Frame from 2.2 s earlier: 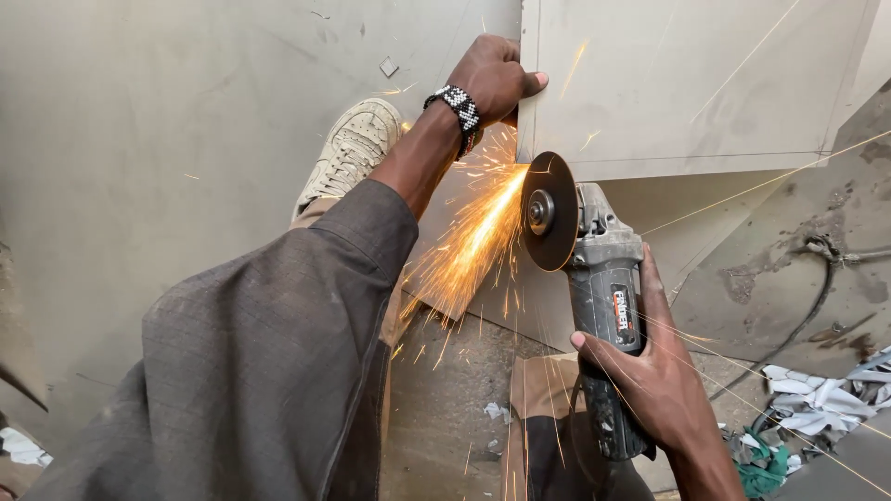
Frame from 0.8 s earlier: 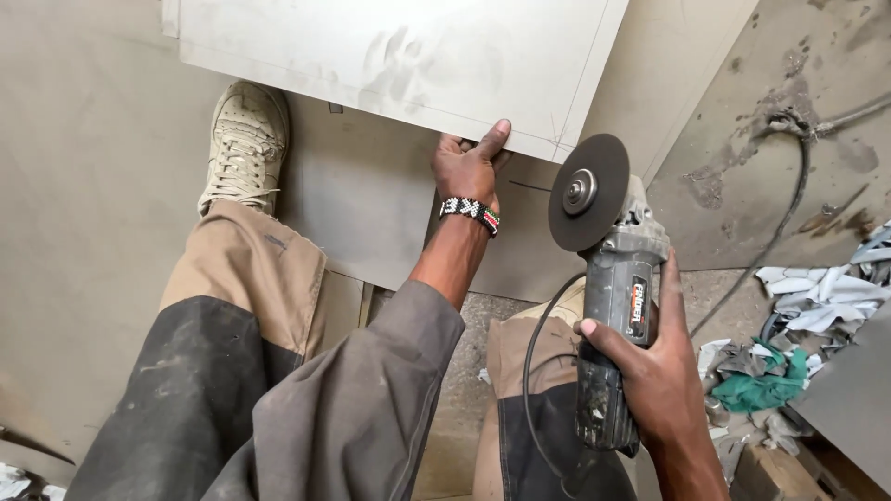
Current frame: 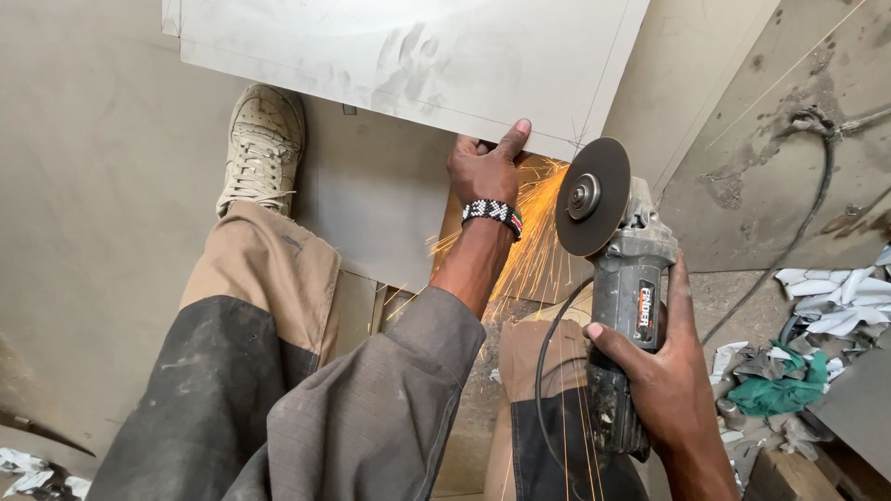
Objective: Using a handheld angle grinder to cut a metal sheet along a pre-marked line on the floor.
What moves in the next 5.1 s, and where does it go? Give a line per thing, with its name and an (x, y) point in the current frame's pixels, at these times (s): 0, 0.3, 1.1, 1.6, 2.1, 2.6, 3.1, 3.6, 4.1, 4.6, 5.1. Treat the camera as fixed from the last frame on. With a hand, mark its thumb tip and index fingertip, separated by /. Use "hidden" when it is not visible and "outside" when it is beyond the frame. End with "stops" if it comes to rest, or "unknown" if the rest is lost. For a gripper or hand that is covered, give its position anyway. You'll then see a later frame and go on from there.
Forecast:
angle grinder: (626, 283) (622, 283) (609, 275) (607, 272) (605, 269) (637, 266) (620, 290) (509, 286) (500, 275) (503, 273) (499, 268)
metal sheet with marked border lines: (425, 58) (417, 58) (405, 34) (400, 28) (395, 26) (388, 19) (568, 21) (553, 3) (546, 9) (547, 11) outside
left hand: (525, 122)/(482, 160) (527, 124)/(486, 161) (522, 122)/(482, 159) (523, 121)/(484, 159) (522, 121)/(482, 157) (485, 111)/(447, 139) (430, 84)/(437, 38) (401, 36)/(407, 19) (396, 36)/(406, 18) (398, 35)/(406, 27) (404, 29)/(392, 36)
right hand: (596, 324)/(685, 247) (585, 315)/(679, 249) (565, 298)/(660, 234) (570, 300)/(661, 237) (577, 302)/(667, 238) (607, 299)/(712, 231) (590, 346)/(669, 244) (486, 344)/(555, 223) (474, 329)/(546, 213) (475, 328)/(551, 213) (472, 322)/(548, 209)

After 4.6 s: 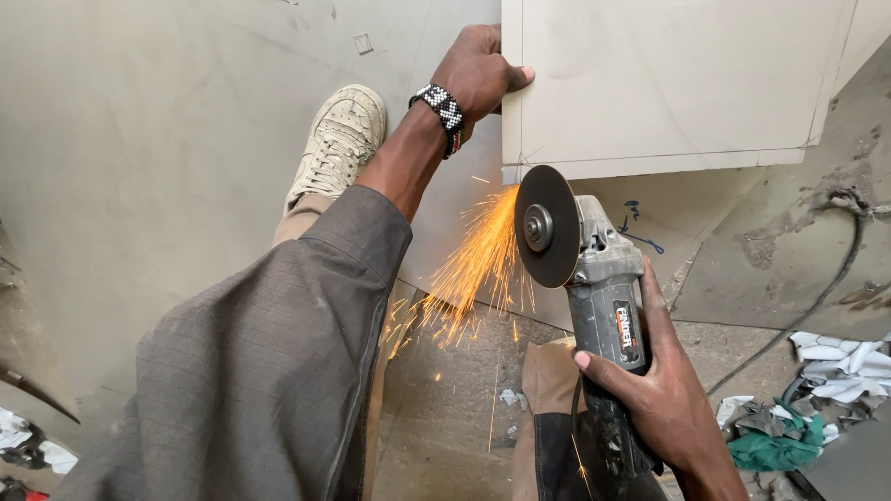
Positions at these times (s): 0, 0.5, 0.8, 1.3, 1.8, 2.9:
angle grinder: (604, 302) (601, 297) (583, 298) (589, 288) (598, 286) (614, 314)
metal sheet with marked border lines: (674, 78) (678, 68) (678, 60) (677, 51) (682, 48) (693, 50)
left hand: (527, 75)/(536, 69) (532, 70)/(522, 74) (527, 61)/(529, 61) (528, 63)/(481, 50) (531, 67)/(485, 52) (550, 69)/(539, 63)
right hand: (581, 349)/(650, 254) (578, 342)/(649, 250) (566, 344)/(629, 248) (567, 335)/(637, 243) (573, 331)/(647, 241) (592, 359)/(667, 270)

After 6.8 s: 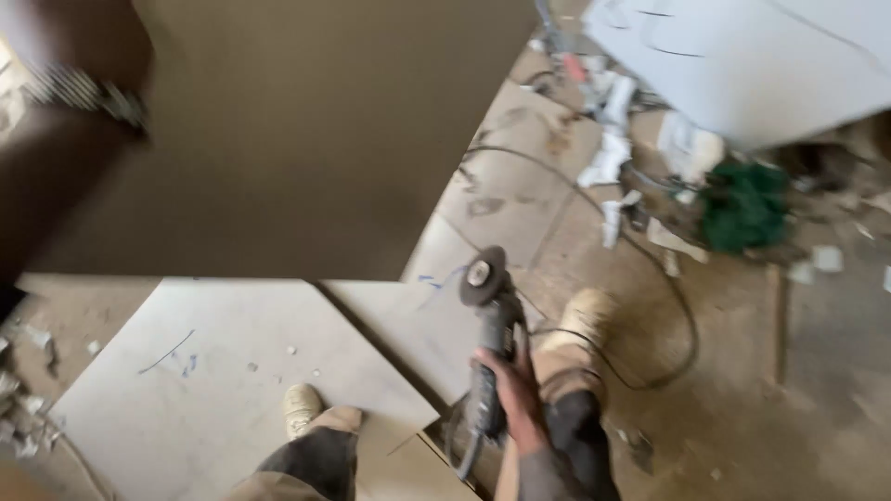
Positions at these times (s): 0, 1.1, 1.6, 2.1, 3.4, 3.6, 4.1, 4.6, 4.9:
angle grinder: (494, 341) (362, 331) (361, 340) (358, 341) (358, 341) (352, 343) (355, 343) (354, 347) (343, 346)
metal sheet with marked border lines: (292, 132) (308, 309) (310, 326) (317, 327) (306, 318) stops
left hand: (99, 40)/(104, 81) (364, 346)/(361, 352) (348, 324)/(347, 337) (351, 323)/(350, 338) (350, 321)/(348, 338) (349, 321)/(347, 340) (347, 323)/(350, 337) (346, 322)/(345, 338) (344, 323)/(343, 342)
right hand: (480, 352)/(516, 320) (349, 353)/(375, 299) (351, 361)/(369, 305) (349, 363)/(366, 309) (346, 362)/(368, 310) (339, 364)/(362, 311) (344, 364)/(362, 312) (344, 366)/(361, 313) (332, 365)/(350, 311)

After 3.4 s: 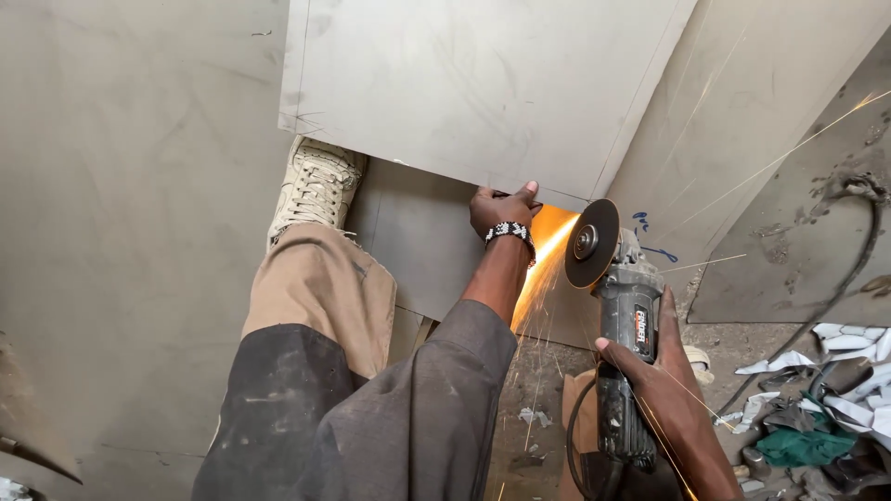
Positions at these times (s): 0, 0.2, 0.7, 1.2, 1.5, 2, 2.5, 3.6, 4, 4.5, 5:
angle grinder: (626, 313) (624, 311) (625, 314) (622, 320) (639, 322) (820, 343) (794, 375) (620, 347) (619, 346) (620, 344) (607, 347)
metal sheet with marked border lines: (476, 84) (473, 85) (473, 83) (484, 82) (477, 81) (422, 11) (655, 64) (659, 70) (658, 70) (659, 69) (657, 61)
left hand: (538, 185)/(510, 200) (535, 183)/(507, 201) (535, 185)/(500, 191) (540, 185)/(514, 200) (535, 181)/(504, 200) (523, 122)/(498, 108) (535, 74)/(532, 53) (494, 19)/(455, 21) (494, 21)/(455, 23) (490, 24)/(451, 30) (491, 19)/(458, 35)
right hand: (604, 336)/(674, 284) (601, 335)/(673, 280) (600, 336)/(673, 283) (600, 341)/(675, 286) (618, 346)/(692, 283) (790, 386)/(890, 302) (774, 421)/(843, 304) (608, 412)/(657, 280) (612, 410)/(660, 278) (607, 409)/(660, 278) (593, 402)/(645, 272)

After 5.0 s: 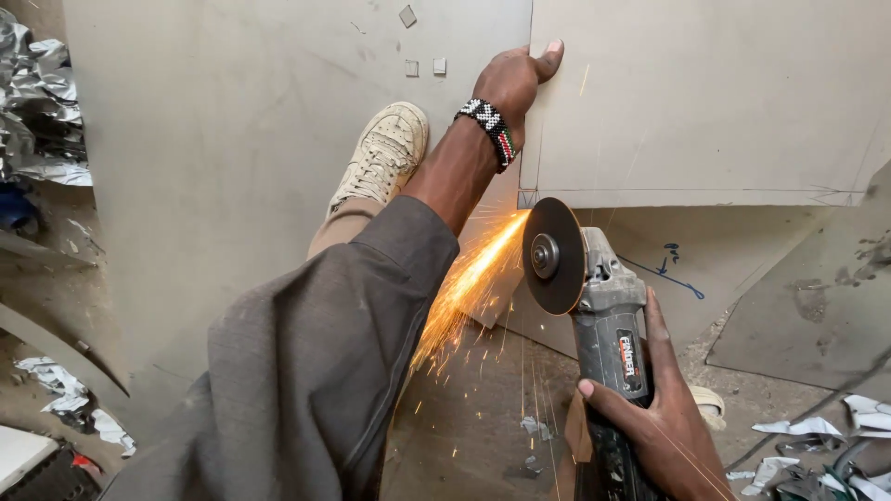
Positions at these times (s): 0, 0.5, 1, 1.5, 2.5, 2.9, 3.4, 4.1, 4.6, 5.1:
angle grinder: (607, 331) (613, 327) (618, 323) (612, 317) (737, 344) (801, 363) (781, 362) (765, 346) (736, 338) (742, 331)
metal sheet with marked border lines: (707, 97) (715, 92) (720, 92) (719, 87) (580, 98) (562, 113) (560, 116) (552, 108) (548, 96) (549, 96)
left hand: (556, 42)/(528, 52) (559, 50)/(529, 62) (531, 91)/(549, 60) (562, 47)/(538, 67) (429, 125)/(448, 123) (644, 199)/(603, 202) (651, 189)/(617, 206) (653, 183)/(628, 197) (651, 176)/(622, 199) (649, 179)/(619, 205)
right hand: (585, 370)/(655, 276) (587, 371)/(660, 276) (594, 366)/(668, 272) (589, 362)/(664, 270) (708, 378)/(808, 309) (768, 389)/(881, 337) (749, 391)/(848, 328) (727, 375)/(830, 318) (707, 364)/(800, 312) (708, 357)/(803, 308)

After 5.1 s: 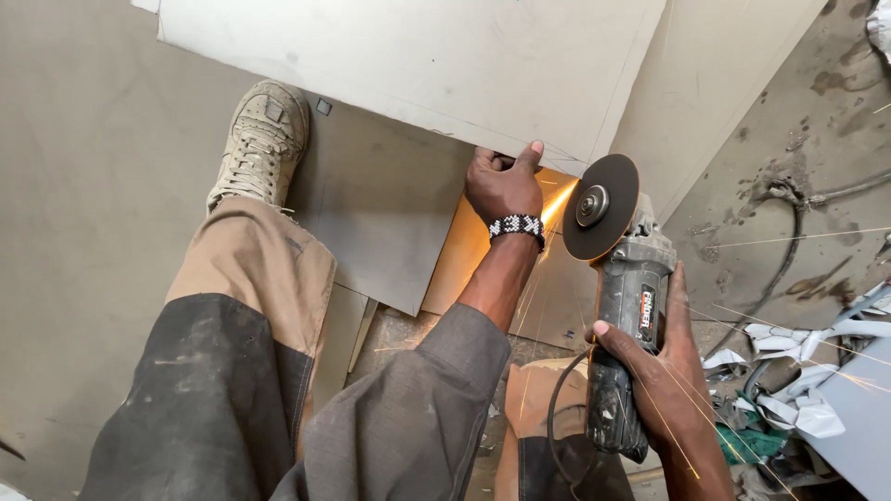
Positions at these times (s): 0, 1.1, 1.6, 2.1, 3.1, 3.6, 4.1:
angle grinder: (631, 289) (618, 299) (646, 297) (716, 309) (515, 319) stops
metal sheet with marked border lines: (425, 63) (440, 63) (445, 61) (429, 25) (582, 97) (579, 110) (576, 122)
left hand: (539, 145)/(513, 175) (546, 147)/(517, 176) (541, 143)/(515, 158) (449, 94)/(368, 70) (443, 72)/(455, 62) unknown
right hand: (599, 321)/(684, 258) (590, 321)/(675, 266) (612, 327)/(715, 270) (691, 346)/(793, 282) (487, 366)/(562, 264) (480, 367)/(549, 265) (486, 363)/(555, 265)

